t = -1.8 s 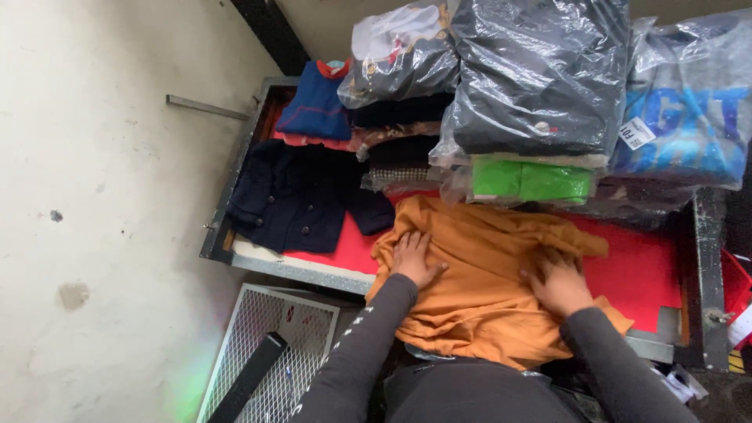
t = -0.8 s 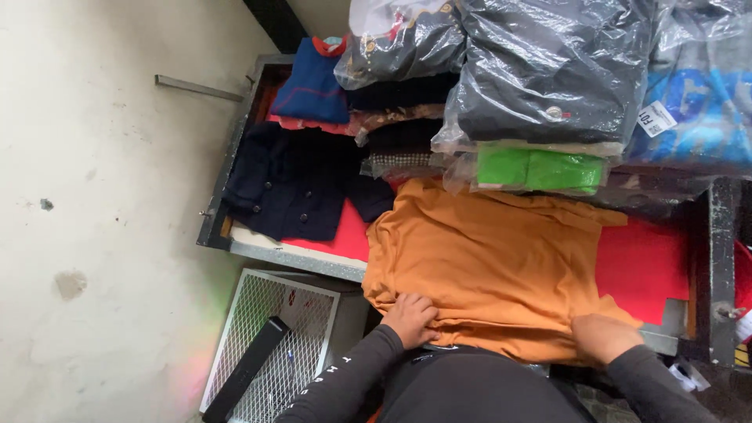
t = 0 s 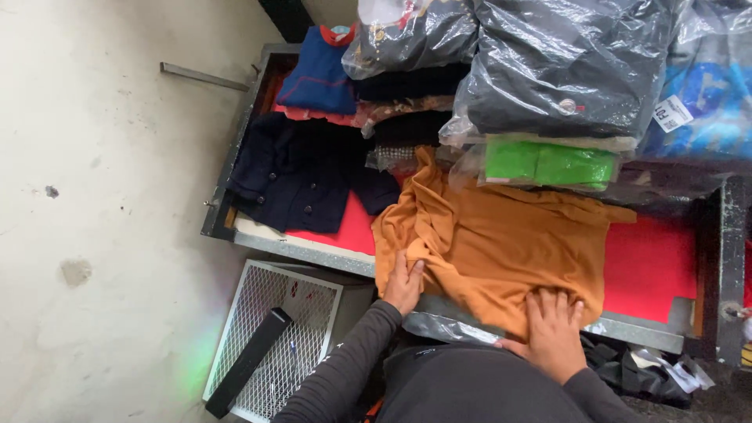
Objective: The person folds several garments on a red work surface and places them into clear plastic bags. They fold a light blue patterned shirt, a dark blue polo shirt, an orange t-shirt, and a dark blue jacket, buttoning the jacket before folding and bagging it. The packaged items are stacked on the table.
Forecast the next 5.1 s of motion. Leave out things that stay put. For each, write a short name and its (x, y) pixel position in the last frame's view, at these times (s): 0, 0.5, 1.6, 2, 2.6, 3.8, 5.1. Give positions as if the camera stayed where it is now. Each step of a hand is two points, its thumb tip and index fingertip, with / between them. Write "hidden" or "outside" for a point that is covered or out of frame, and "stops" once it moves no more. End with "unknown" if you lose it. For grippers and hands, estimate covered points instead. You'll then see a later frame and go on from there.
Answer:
left hand: (420, 264)/(412, 253) (413, 282)/(438, 255) (400, 284)/(387, 271) (400, 264)/(396, 258) (393, 258)/(389, 256) (385, 257)/(385, 247) (427, 193)/(419, 188)
right hand: (500, 343)/(529, 296) (593, 295)/(573, 266) (600, 289)/(614, 261) (523, 257)/(531, 254) (502, 229)/(493, 218) (608, 295)/(597, 283) (575, 220)/(564, 203)

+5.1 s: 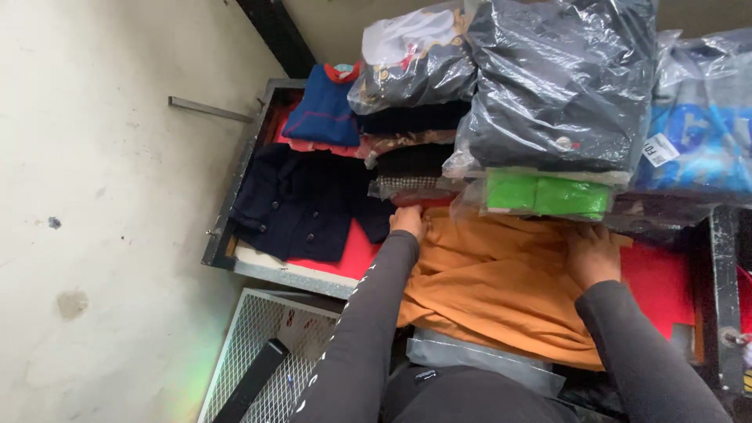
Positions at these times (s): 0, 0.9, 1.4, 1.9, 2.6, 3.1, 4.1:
orange long-sleeved shirt: (505, 282) (510, 299) (507, 301) (506, 296) (500, 291) (515, 292) (523, 282)
left hand: (429, 219)/(420, 214) (428, 257)/(428, 251) (409, 245)/(410, 240) (421, 258)/(436, 222) (412, 255)/(401, 251) (416, 255)/(396, 241) (457, 257)/(448, 250)
right hand: (574, 245)/(562, 229) (587, 280)/(593, 268) (574, 298)/(566, 292) (587, 318)/(583, 317) (579, 277)/(618, 278) (608, 266)/(668, 271) (503, 322)/(503, 294)

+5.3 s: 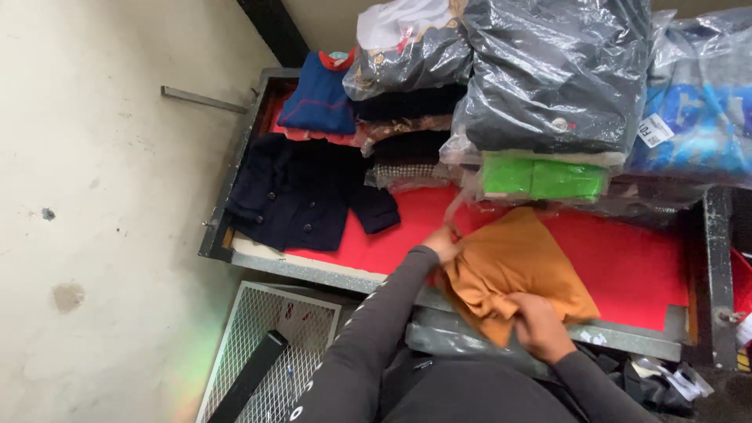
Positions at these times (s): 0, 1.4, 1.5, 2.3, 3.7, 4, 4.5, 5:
orange long-sleeved shirt: (517, 273) (607, 274) (614, 272) (614, 272) (606, 277) (614, 283) stops
clear plastic bag with label: hidden (496, 349) (501, 347) (491, 263) (483, 238) (483, 247) (468, 277) (475, 271)
left hand: (464, 244)/(461, 239) (479, 331)/(476, 317) (469, 354)/(472, 325) (453, 309)/(440, 283) (444, 269)/(438, 264) (463, 292)/(463, 289) (480, 267)/(479, 269) (420, 287)/(417, 272)
right hand: (524, 321)/(509, 302) (630, 280)/(658, 258) (606, 275)/(618, 266) (536, 234)/(543, 234) (589, 280)/(663, 277) (573, 279)/(605, 254) (499, 299)/(486, 298) (534, 281)/(532, 263)

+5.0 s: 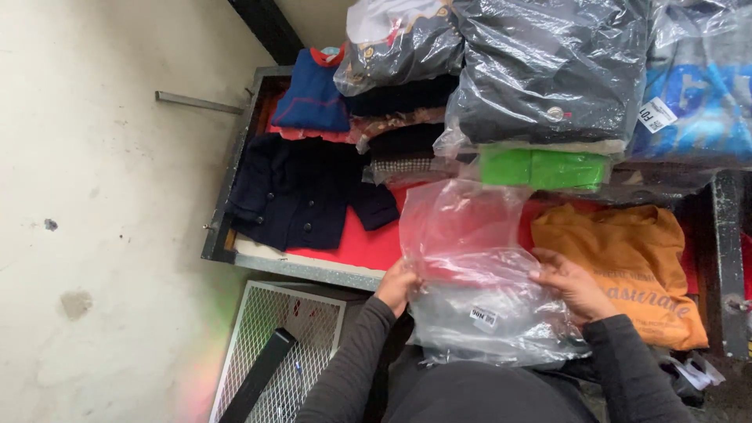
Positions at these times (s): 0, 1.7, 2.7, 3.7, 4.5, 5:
orange long-sleeved shirt: (620, 270) (629, 254) (608, 311) (520, 285) (494, 267) (490, 262)
clear plastic bag with label: (476, 264) (484, 243) (488, 247) (498, 243) (493, 256) (483, 255)
left hand: (421, 282)/(418, 267) (451, 278)/(441, 285) (471, 262)/(476, 270) (507, 290)/(501, 280) (447, 305)/(444, 270) (448, 308)/(447, 278)
right hand: (536, 273)/(533, 254) (625, 262)/(637, 251) (625, 311)/(590, 284) (512, 279)/(518, 288) (513, 311)/(517, 306) (501, 283)/(496, 278)

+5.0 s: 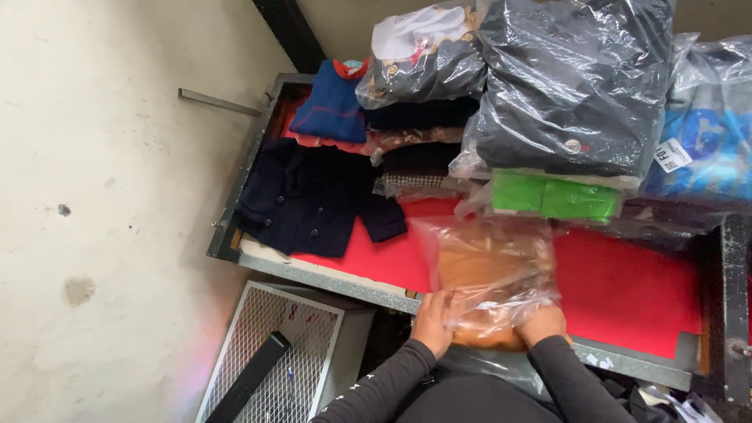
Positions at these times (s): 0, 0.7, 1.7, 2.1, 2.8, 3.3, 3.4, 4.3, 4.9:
orange long-sleeved shirt: (496, 284) (500, 290) (506, 275) (509, 274) (509, 278) (509, 283) (509, 280) (574, 297) (509, 275)
clear plastic bag with label: (489, 276) (495, 275) (506, 275) (509, 276) (509, 282) (509, 283) (509, 280) (574, 297) (506, 279)
left hand: (450, 327)/(451, 296) (443, 325)/(444, 296) (450, 312)/(441, 284) (450, 319)/(449, 294) (467, 334)/(462, 320) (495, 350)/(487, 281) (495, 350)/(486, 279) (471, 284)/(489, 279) (485, 351)/(469, 302)
right hand: (505, 306)/(500, 301) (543, 338)/(569, 335) (543, 332)/(561, 336) (552, 336)/(568, 319) (560, 334)/(570, 332) (500, 313)/(521, 272) (501, 314)/(521, 272) (561, 296)/(580, 305) (532, 344)/(540, 303)

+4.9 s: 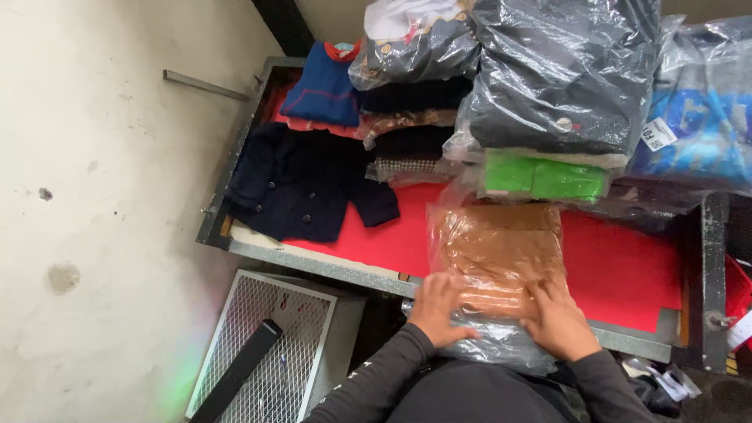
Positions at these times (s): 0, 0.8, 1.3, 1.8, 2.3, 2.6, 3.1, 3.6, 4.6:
left hand: (477, 332)/(461, 286) (445, 288)/(447, 285) (425, 319)/(447, 297) (437, 319)/(455, 307) (454, 318)/(452, 281) (462, 316)/(457, 316) (440, 283)/(442, 287) (431, 264)/(433, 268) (485, 254)/(475, 225)
right hand: (522, 325)/(529, 286) (555, 329)/(549, 308) (557, 343)/(536, 309) (539, 371)/(545, 344) (548, 335)/(539, 323) (538, 317)/(547, 321) (560, 311)/(555, 306) (566, 288)/(568, 291) (503, 251)/(509, 226)

